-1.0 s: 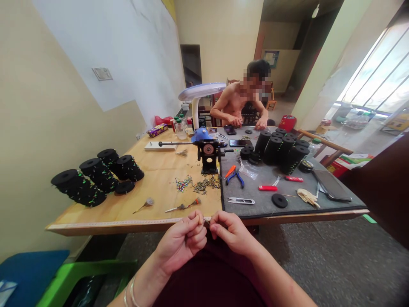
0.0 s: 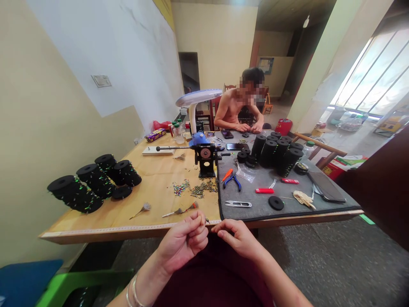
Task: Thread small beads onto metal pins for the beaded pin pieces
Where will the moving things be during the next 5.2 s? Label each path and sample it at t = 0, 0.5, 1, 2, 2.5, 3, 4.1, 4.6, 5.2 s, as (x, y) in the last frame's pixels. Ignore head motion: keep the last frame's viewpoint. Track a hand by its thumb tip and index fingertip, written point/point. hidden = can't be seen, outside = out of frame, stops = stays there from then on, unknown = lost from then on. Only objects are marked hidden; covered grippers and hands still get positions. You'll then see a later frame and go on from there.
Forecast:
left hand: (201, 218)/(198, 226) (199, 218)/(196, 225) (195, 217)/(193, 224) (195, 214)/(193, 223) (197, 217)/(193, 224) (194, 215)/(194, 222) (196, 215)/(190, 223) (196, 216)/(193, 223) (195, 214)/(193, 222)
right hand: (219, 231)/(214, 233) (209, 226)/(210, 231) (209, 230)/(209, 237) (208, 230)/(205, 234) (207, 224)/(207, 229) (208, 228)/(208, 235) (207, 224)/(207, 229) (203, 221)/(204, 212) (206, 223)/(207, 229)

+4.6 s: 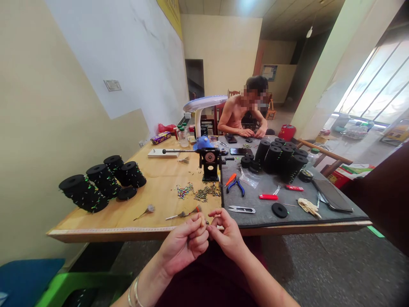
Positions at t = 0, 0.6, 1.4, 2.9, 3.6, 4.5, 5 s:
right hand: (207, 226)/(208, 217) (210, 228)/(211, 234) (211, 228)/(211, 235) (209, 224)/(211, 231) (209, 228)/(209, 235) (208, 225)/(210, 230) (210, 226)/(211, 232)

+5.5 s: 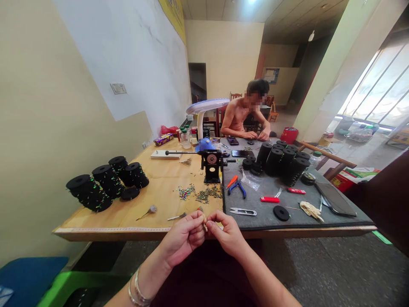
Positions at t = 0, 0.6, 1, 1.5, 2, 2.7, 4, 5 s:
black foam spool: (281, 213) (281, 213) (281, 213) (280, 214) (242, 227) (196, 223) (201, 247) (211, 233)
thin line with small beads and metal fittings: (206, 224) (208, 224) (208, 226) (209, 263) hidden hidden (215, 231) (211, 234)
left hand: (204, 216)/(198, 224) (203, 216)/(198, 221) (205, 222)/(200, 228) (186, 261)/(183, 271) (211, 249)/(214, 225) (203, 225)/(204, 209) (205, 254)/(212, 232) (208, 236)/(205, 229)
right hand: (207, 222)/(208, 228) (209, 223)/(213, 233) (214, 221)/(210, 221) (277, 214)/(286, 211) (242, 239)/(250, 214) (214, 239)/(218, 217) (216, 227)/(219, 236) (216, 241)/(213, 236)

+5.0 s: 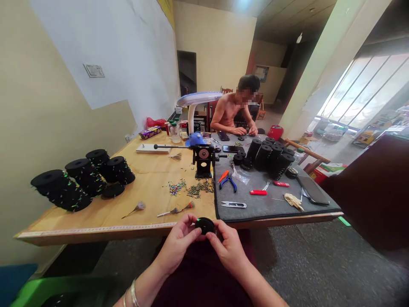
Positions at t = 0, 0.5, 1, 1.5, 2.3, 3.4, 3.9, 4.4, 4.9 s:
black foam spool: (205, 226) (207, 226) (209, 234) (210, 241) (209, 242) (206, 239) (208, 242) stops
thin line with small beads and metal fittings: (204, 227) (213, 228) (204, 234) hidden hidden (202, 240) (205, 241) (207, 243) (210, 244)
left hand: (201, 229)/(198, 223) (205, 233)/(203, 225) (206, 229)/(206, 226) (212, 237)/(211, 233) (210, 234)/(210, 233) (214, 243)/(210, 236) (215, 244)/(212, 240) (214, 246)/(211, 242) (206, 241)/(210, 227)
right hand: (208, 233)/(206, 229) (209, 236)/(205, 228) (210, 239)/(205, 233) (211, 245)/(209, 246) (213, 242)/(206, 241) (220, 239)/(217, 244) (216, 247)/(209, 240) (215, 250)/(209, 250) (218, 246)/(211, 242)

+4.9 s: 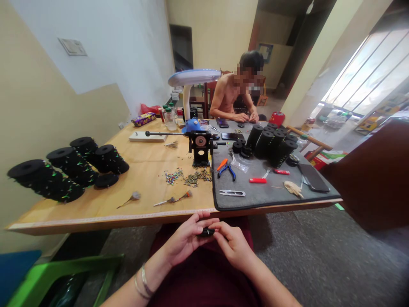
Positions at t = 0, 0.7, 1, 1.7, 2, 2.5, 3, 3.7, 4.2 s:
black foam spool: (206, 233) (209, 230) (210, 234) (209, 236) (208, 236) (209, 237) (204, 234) (176, 239) (168, 241)
thin line with small beads and metal fittings: (208, 232) (212, 232) (214, 232) (209, 236) (209, 235) (208, 233) (207, 231) (182, 232) (175, 232)
left hand: (204, 230)/(208, 216) (204, 231)/(209, 210) (210, 234)/(211, 213) (205, 243)/(212, 222) (212, 237)/(213, 224) (212, 235)/(213, 229) (204, 233)/(203, 225) (176, 235)/(176, 229) (169, 236)/(169, 229)
right hand: (216, 234)/(208, 231) (219, 224)/(218, 230) (217, 227)/(215, 230) (215, 233)/(214, 236) (216, 236)/(209, 235) (215, 232)/(211, 235) (225, 208)/(223, 209) (189, 186)/(188, 187) (177, 182)/(177, 182)

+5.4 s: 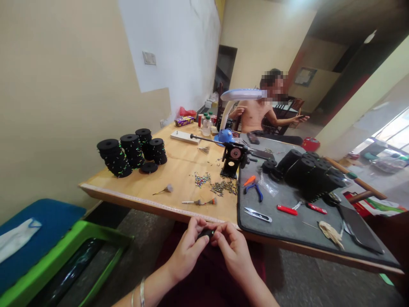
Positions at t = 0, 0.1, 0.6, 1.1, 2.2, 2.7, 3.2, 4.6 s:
black foam spool: (206, 235) (207, 236) (207, 237) (206, 239) (211, 239) (209, 239) (210, 239) (212, 245)
small pin with yellow bead head: (213, 233) (214, 233) hidden hidden (215, 235) (213, 233) (212, 235) (214, 241)
left hand: (209, 235)/(208, 228) (211, 236)/(210, 229) (211, 238)/(210, 230) (210, 241)/(210, 228) (212, 241)/(210, 228) (209, 237)/(208, 228) (209, 237)/(208, 229) (211, 243)/(210, 237)
right hand: (215, 232)/(216, 239) (216, 233)/(217, 240) (216, 232)/(218, 241) (216, 235)/(216, 241) (217, 231)/(218, 237) (216, 238)/(215, 244) (220, 232)/(216, 230) (217, 242)/(215, 240)

